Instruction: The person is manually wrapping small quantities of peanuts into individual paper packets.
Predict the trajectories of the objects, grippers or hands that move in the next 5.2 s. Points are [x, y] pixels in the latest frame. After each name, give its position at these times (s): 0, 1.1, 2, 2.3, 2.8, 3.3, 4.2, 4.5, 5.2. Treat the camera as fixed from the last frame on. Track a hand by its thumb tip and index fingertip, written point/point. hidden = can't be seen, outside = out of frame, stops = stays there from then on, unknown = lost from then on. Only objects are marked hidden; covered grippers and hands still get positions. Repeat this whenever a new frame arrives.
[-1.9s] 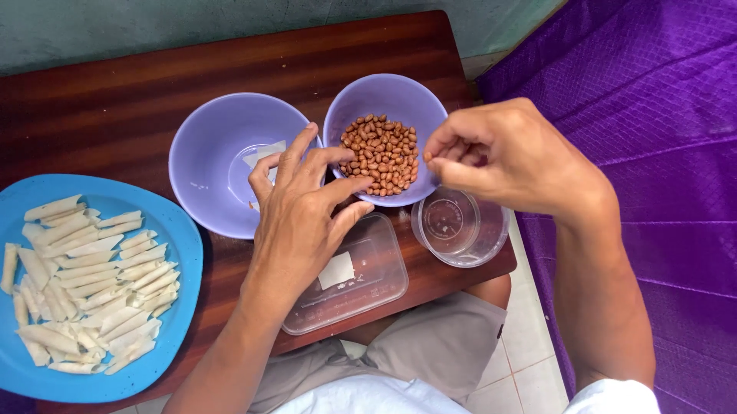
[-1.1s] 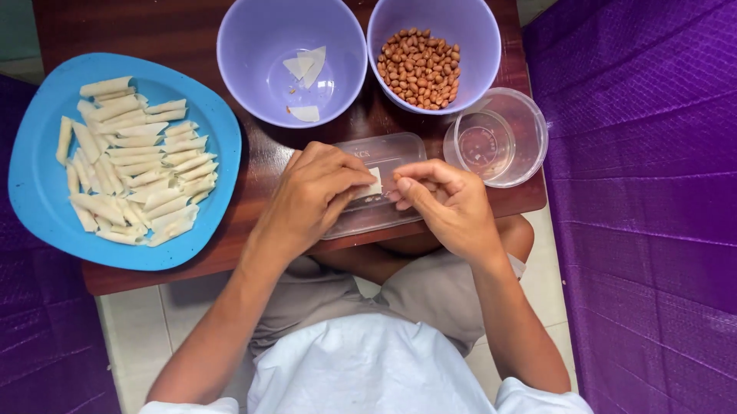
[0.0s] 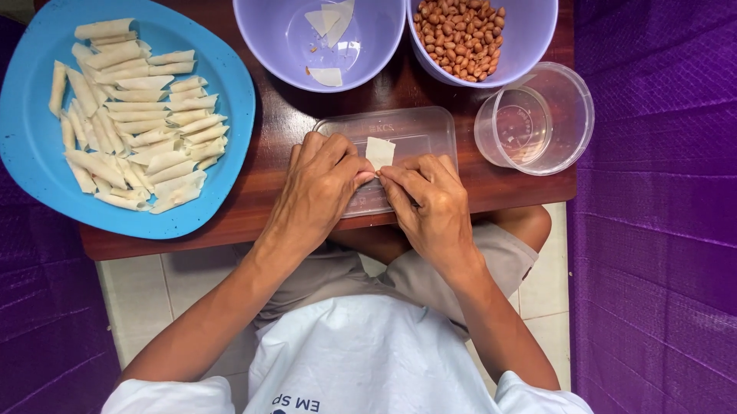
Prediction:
square white wrapper: [379, 154] [370, 159] [364, 152] [361, 149] [360, 149] [363, 149] [392, 188] [397, 183] [420, 175]
left hand: [372, 171]/[367, 175] [370, 177]/[370, 179] [363, 170]/[362, 168] [363, 168]/[361, 166] [360, 164]/[360, 164] [360, 159]/[360, 156] [381, 191]/[392, 172] [394, 188]/[402, 172] [423, 180]/[420, 182]
right hand: [383, 174]/[379, 172] [378, 175]/[377, 175] [370, 163]/[370, 164] [371, 160]/[371, 161] [370, 160]/[369, 160] [368, 154]/[368, 156] [394, 183]/[385, 199] [398, 180]/[389, 193] [426, 183]/[423, 179]

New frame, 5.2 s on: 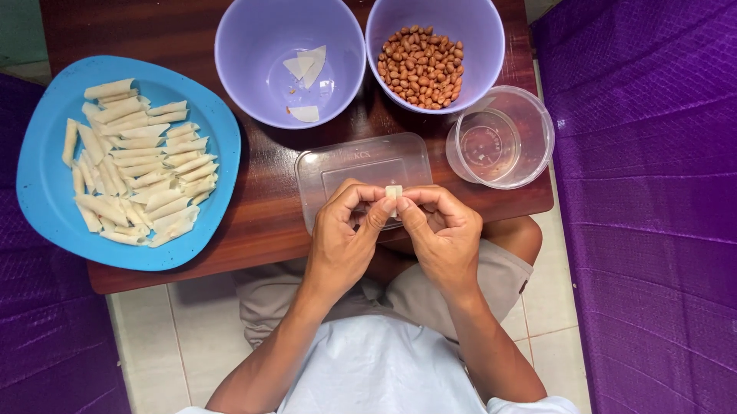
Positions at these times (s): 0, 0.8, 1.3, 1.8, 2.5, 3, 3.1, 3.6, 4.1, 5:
square white wrapper: [394, 194] [437, 176] [435, 178] stops
left hand: [396, 198]/[395, 200] [434, 178]/[436, 182] [436, 179]/[436, 185] [437, 180]/[436, 186] [435, 178]/[436, 184] [436, 180]/[437, 188] [436, 180]/[437, 186] [435, 182]/[437, 190] [429, 179]/[432, 188] [435, 187]/[431, 184]
right hand: [401, 201]/[398, 198] [501, 144]/[485, 161] [501, 145]/[482, 165] [499, 146]/[482, 171] [509, 177]/[463, 175] [473, 200]/[443, 184] [473, 201]/[443, 187] [471, 208]/[442, 187] [465, 212]/[438, 184] [447, 199]/[460, 168]

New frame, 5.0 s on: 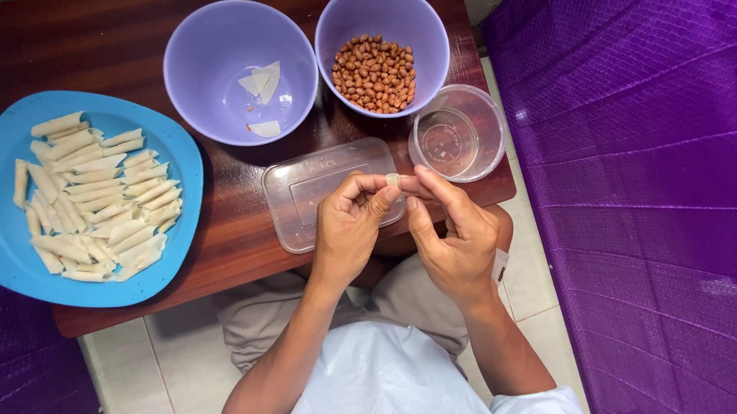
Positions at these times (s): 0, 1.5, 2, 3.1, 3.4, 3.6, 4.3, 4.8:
square white wrapper: [393, 182] [319, 231] hidden hidden hidden hidden hidden hidden
triangular white wrapper: [265, 128] [265, 128] [265, 128] [256, 142] [254, 167] [253, 170] [260, 128] [305, 161]
purple bowl of wrappers: [241, 72] [241, 72] [241, 72] [231, 103] [234, 115] [231, 124] [208, 128] [213, 88]
left hand: [400, 188]/[396, 186] [329, 238]/[325, 219] [9, 266]/[33, 245] [200, 164]/[164, 122] [195, 165]/[169, 128] [195, 169]/[165, 130] [187, 163]/[148, 135] [300, 207]/[280, 186]
right hand: [410, 199]/[418, 167] [330, 239]/[345, 190] [121, 231]/[69, 201] [252, 164]/[232, 148] [230, 178]/[216, 167] [216, 184]/[206, 151] [229, 142]/[218, 132] [329, 199]/[326, 196]

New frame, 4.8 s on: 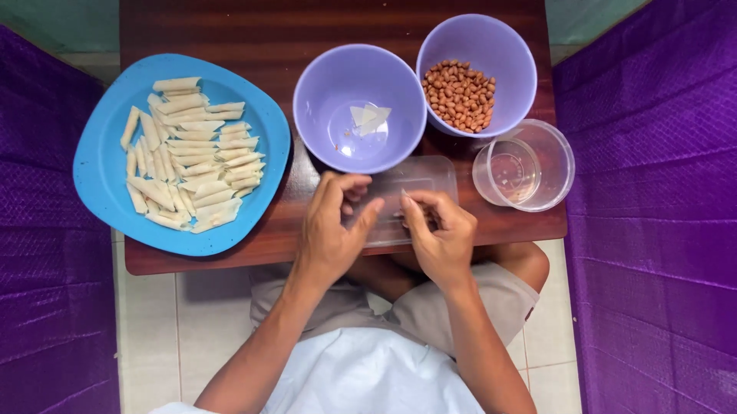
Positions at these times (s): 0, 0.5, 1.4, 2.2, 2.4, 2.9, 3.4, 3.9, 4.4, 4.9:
triangular white wrapper: [386, 162] [407, 194] [401, 203] stops
left hand: [384, 201]/[370, 178] [402, 190]/[403, 168] [406, 195]/[403, 195] [381, 174]/[392, 177] [399, 184]/[400, 184] [392, 180]/[396, 187] [377, 173]/[388, 179] [374, 172]/[387, 177] [395, 194]/[404, 189] [403, 187]/[401, 186]
right hand: [405, 200]/[404, 197] [413, 198]/[408, 188] [419, 197]/[415, 184] [413, 199]/[415, 181] [410, 200]/[414, 181] [417, 192]/[415, 178] [417, 194]/[410, 190] [400, 198]/[399, 190] [407, 195]/[402, 191] [414, 192]/[411, 187]

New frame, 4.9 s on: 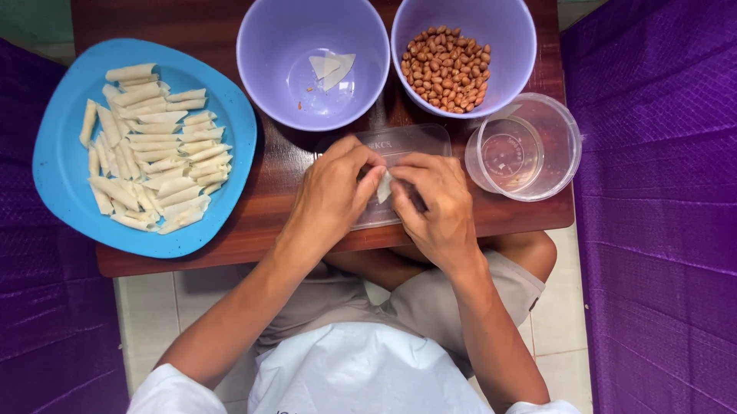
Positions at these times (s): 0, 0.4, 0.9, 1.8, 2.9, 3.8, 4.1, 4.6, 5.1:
left hand: [381, 174]/[381, 172] [388, 179]/[392, 196] [389, 187]/[390, 186] [373, 177]/[376, 170] [417, 112]/[423, 85] [416, 99]/[431, 81] [417, 100]/[431, 82] [416, 100]/[433, 74] [383, 203]/[387, 191]
right hand: [393, 180]/[389, 174] [402, 183]/[407, 165] [397, 183]/[401, 162] [391, 185]/[400, 164] [449, 95]/[446, 46] [504, 58]/[499, 40] [500, 56]/[499, 49] [489, 56]/[482, 37] [402, 190]/[392, 188]

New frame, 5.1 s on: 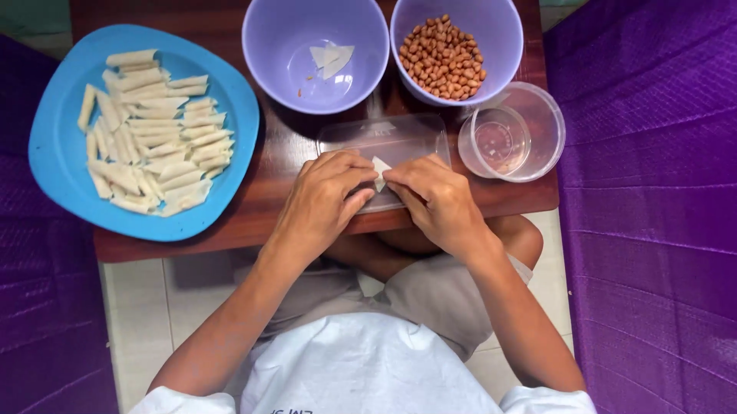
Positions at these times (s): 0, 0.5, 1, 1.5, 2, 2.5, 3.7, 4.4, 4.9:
left hand: [373, 193]/[378, 182] [373, 189]/[372, 184] [366, 183]/[370, 181] [366, 186]/[369, 182] [367, 183]/[372, 175] stops
right hand: [392, 180]/[382, 178] [380, 183]/[379, 181] [377, 188]/[377, 177] [378, 190]/[372, 183] [378, 180]/[374, 177] stops

